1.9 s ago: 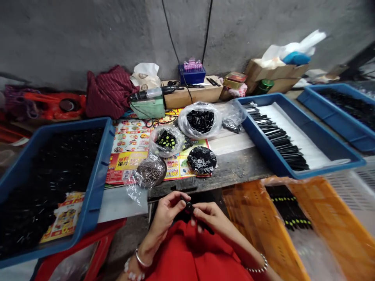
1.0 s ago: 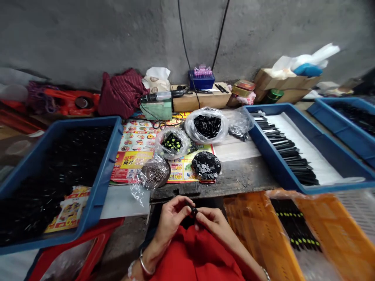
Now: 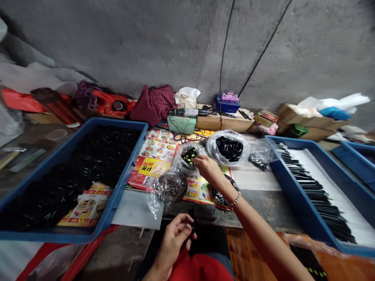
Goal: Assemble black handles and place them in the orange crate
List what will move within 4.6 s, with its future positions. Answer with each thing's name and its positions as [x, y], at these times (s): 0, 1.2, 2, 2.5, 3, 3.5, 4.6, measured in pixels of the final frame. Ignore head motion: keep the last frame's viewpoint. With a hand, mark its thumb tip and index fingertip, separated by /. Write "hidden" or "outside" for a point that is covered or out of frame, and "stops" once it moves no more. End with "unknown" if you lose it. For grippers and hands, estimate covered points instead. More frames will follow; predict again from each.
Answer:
black plastic handle: [192, 227] [202, 215] [214, 233] stops
left hand: [193, 223]/[193, 223] [204, 219]/[201, 213] [215, 235]/[213, 228] [216, 236]/[216, 230] [218, 237]/[215, 232] stops
right hand: [198, 165]/[192, 165] [191, 247]/[189, 244] [220, 233]/[216, 226] [219, 234]/[216, 227] [221, 232]/[216, 241] [218, 234]/[217, 229] [220, 235]/[216, 232]

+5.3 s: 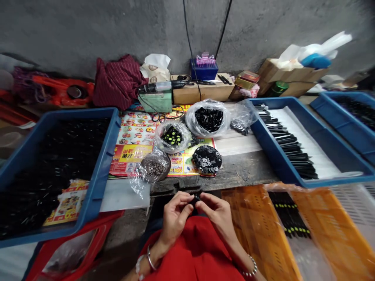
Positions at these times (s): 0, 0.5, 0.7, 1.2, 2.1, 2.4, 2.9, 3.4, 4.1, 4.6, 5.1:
black plastic handle: [195, 202] [195, 203] [195, 203] [197, 202] [196, 204] [198, 206] [198, 208] [195, 204] [203, 198] [200, 201] [201, 206]
small black cap with green dot: [197, 197] [197, 200] [196, 198] [198, 198] [198, 199] [199, 201] [200, 202] [197, 200] [208, 191] [206, 195] [208, 199]
right hand: [197, 203]/[197, 200] [200, 200]/[196, 207] [196, 203]/[194, 205] [201, 197]/[200, 191] [199, 203]/[201, 202] [200, 200]/[202, 207] [201, 200]/[205, 216] [199, 200]/[197, 201] [199, 201]/[197, 194] [199, 203]/[195, 198] [203, 208]/[197, 204]

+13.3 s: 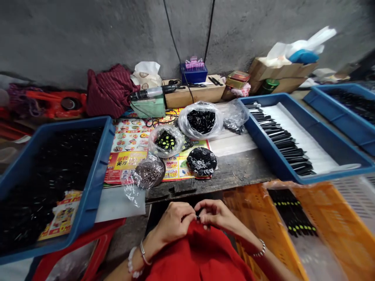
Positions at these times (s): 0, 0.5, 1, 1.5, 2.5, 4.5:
thin black handle strip: [198, 217] [209, 203] [218, 211] [220, 207] [202, 207] hidden
left hand: [193, 214]/[195, 224] [200, 204]/[203, 211] [192, 153]/[196, 150] [194, 155]/[196, 156] [197, 197]/[206, 199] [56, 178]/[52, 170]
right hand: [199, 219]/[195, 213] [217, 206]/[215, 202] [230, 201]/[223, 203] [220, 201]/[211, 205] [204, 205]/[199, 209] unknown

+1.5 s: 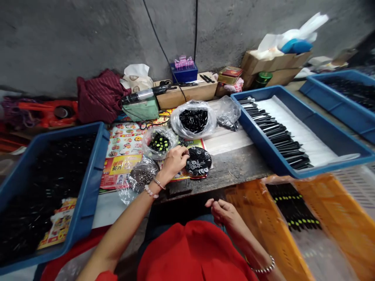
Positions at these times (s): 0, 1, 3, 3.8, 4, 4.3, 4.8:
thin black handle strip: [214, 208] [196, 208] hidden [194, 212] [196, 212] [196, 213] [192, 214]
black handle shell: hidden hidden [44, 191] [180, 211] [182, 211] stops
left hand: [187, 156]/[190, 156] [191, 198]/[199, 200] [48, 188]/[44, 180] [177, 212]/[181, 212] [179, 212]/[181, 213] [179, 213]/[177, 209] [181, 215]/[182, 210]
right hand: [213, 201]/[206, 206] [197, 207]/[193, 210] unknown

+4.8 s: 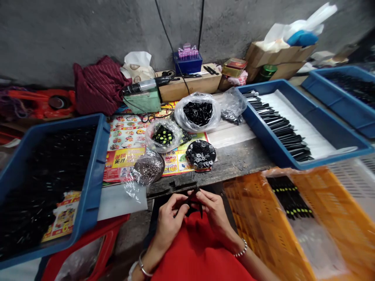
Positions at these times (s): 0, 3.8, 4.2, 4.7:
thin black handle strip: [199, 205] [191, 208] [190, 209] [200, 220]
right hand: [196, 193]/[190, 192] [190, 212]/[191, 220] [190, 213]/[190, 221] [193, 213]/[193, 223]

